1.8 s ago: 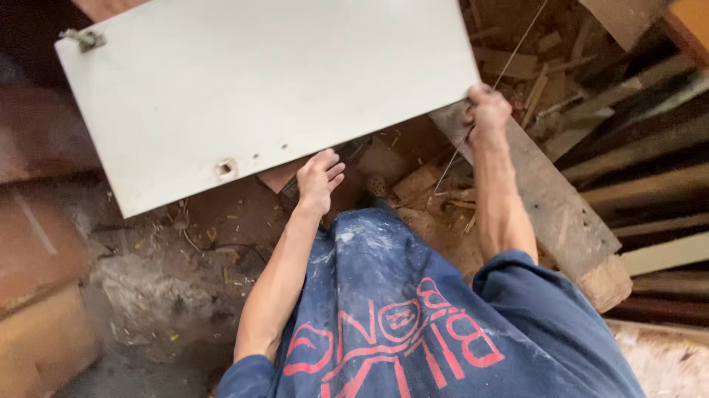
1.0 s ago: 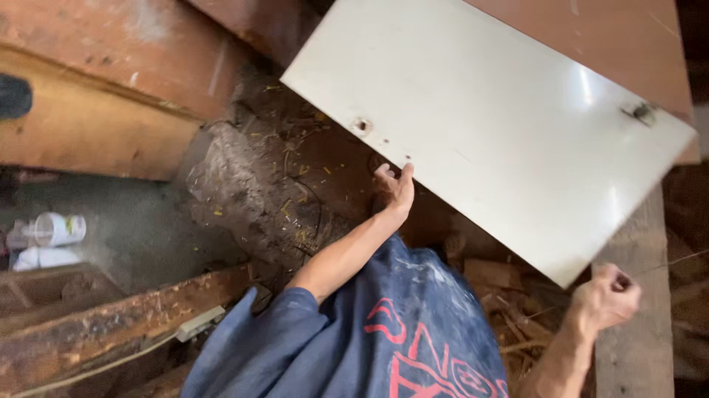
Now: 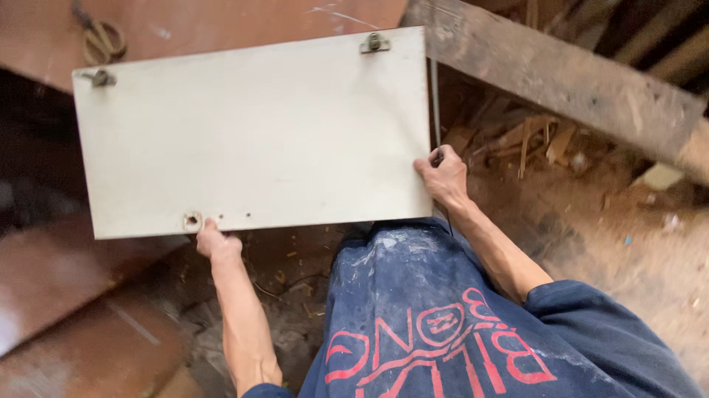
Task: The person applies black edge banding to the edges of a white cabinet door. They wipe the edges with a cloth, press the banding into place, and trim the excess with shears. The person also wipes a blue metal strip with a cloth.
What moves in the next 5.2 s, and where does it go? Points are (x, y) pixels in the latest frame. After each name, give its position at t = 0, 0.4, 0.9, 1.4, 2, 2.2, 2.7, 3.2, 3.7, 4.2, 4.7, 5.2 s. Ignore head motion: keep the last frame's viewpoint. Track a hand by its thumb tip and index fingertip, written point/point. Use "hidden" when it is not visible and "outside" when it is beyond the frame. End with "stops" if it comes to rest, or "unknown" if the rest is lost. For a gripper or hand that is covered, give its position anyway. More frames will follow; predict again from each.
black edge banding strip: (438, 138) (451, 137) (454, 115) (421, 106) (448, 177) (423, 215) (411, 214) (442, 210) (448, 218) (424, 234) (406, 186) (418, 139)
left hand: (209, 216)/(209, 216) (201, 215)/(198, 218) (464, 139)/(437, 126) (447, 117)/(424, 93) (450, 182)/(444, 155) (416, 217)/(425, 197) (400, 236)/(387, 230) (448, 232)/(427, 233) (459, 235)/(442, 235) (450, 235)/(444, 230) (446, 226)/(442, 211) (460, 226)/(453, 222)
right hand: (418, 159)/(431, 160) (437, 163)/(451, 169) (462, 159)/(478, 152) (473, 141)/(475, 129) (494, 101)/(480, 88) (475, 135)/(463, 112) (460, 127)/(442, 116) (464, 116)/(460, 96) (476, 120)/(477, 91) (475, 146)/(475, 117) (434, 197)/(426, 192) (436, 167)/(433, 163)

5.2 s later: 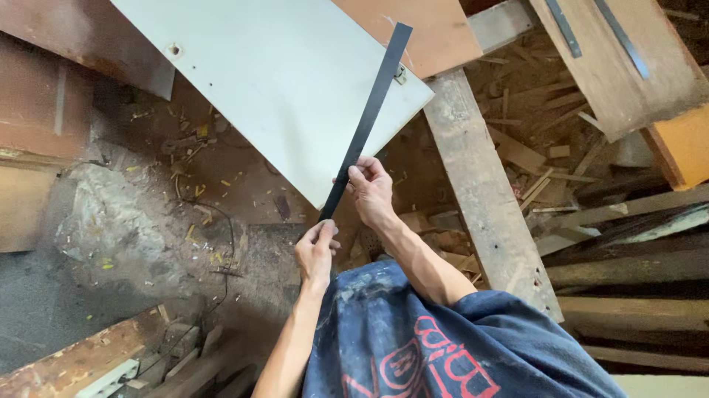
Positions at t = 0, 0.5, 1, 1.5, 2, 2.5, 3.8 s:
black edge banding strip: (360, 138) (367, 153) (352, 195) (358, 193) (352, 196) (379, 200) (368, 193)
left hand: (330, 223)/(332, 223) (310, 224)/(329, 228) (287, 230)/(295, 233) (297, 227)/(305, 229) (294, 230)/(298, 228) (309, 237)/(308, 233) (259, 204)/(261, 199)
right hand: (353, 167)/(354, 163) (356, 183)/(359, 178) (409, 158)/(412, 151) (433, 152)/(437, 151) (430, 154)/(433, 150) (421, 156)/(420, 162) (408, 157)/(404, 165)

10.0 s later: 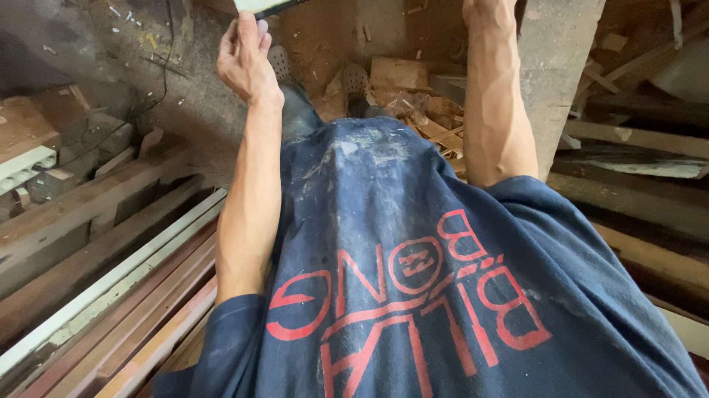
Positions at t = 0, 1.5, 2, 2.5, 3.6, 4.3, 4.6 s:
black edge banding strip: (286, 7) hidden hidden hidden outside outside outside
left hand: (244, 19)/(244, 19) (262, 20)/(259, 16) (262, 17)/(259, 12) (262, 11)/(244, 8) outside outside outside

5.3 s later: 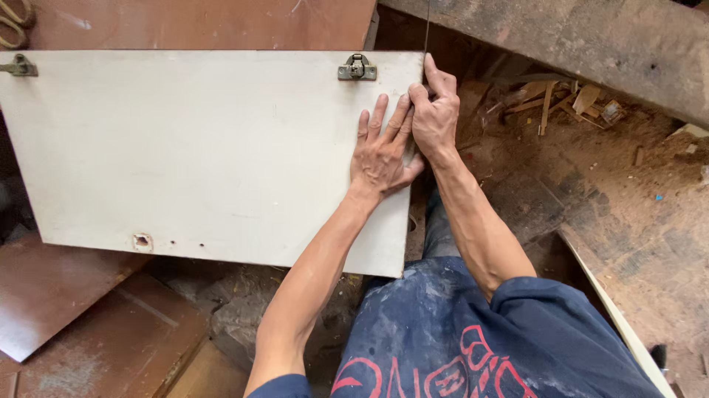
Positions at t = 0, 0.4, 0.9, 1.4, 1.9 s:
left hand: (416, 155)/(412, 103) (414, 147)/(412, 97) (399, 134)/(410, 97) stops
right hand: (416, 87)/(426, 59) (420, 91)/(423, 63) (424, 163)/(418, 131) (417, 170)/(424, 136) (418, 115)/(421, 86)

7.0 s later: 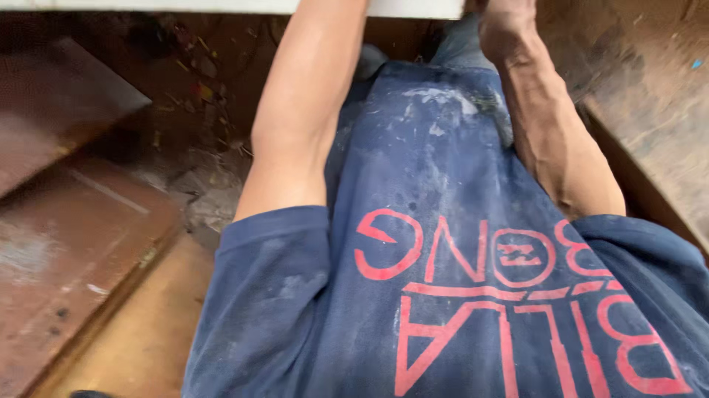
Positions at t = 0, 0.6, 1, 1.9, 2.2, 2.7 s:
white cabinet door with hinges: (222, 6) (222, 6) (222, 6) outside outside outside

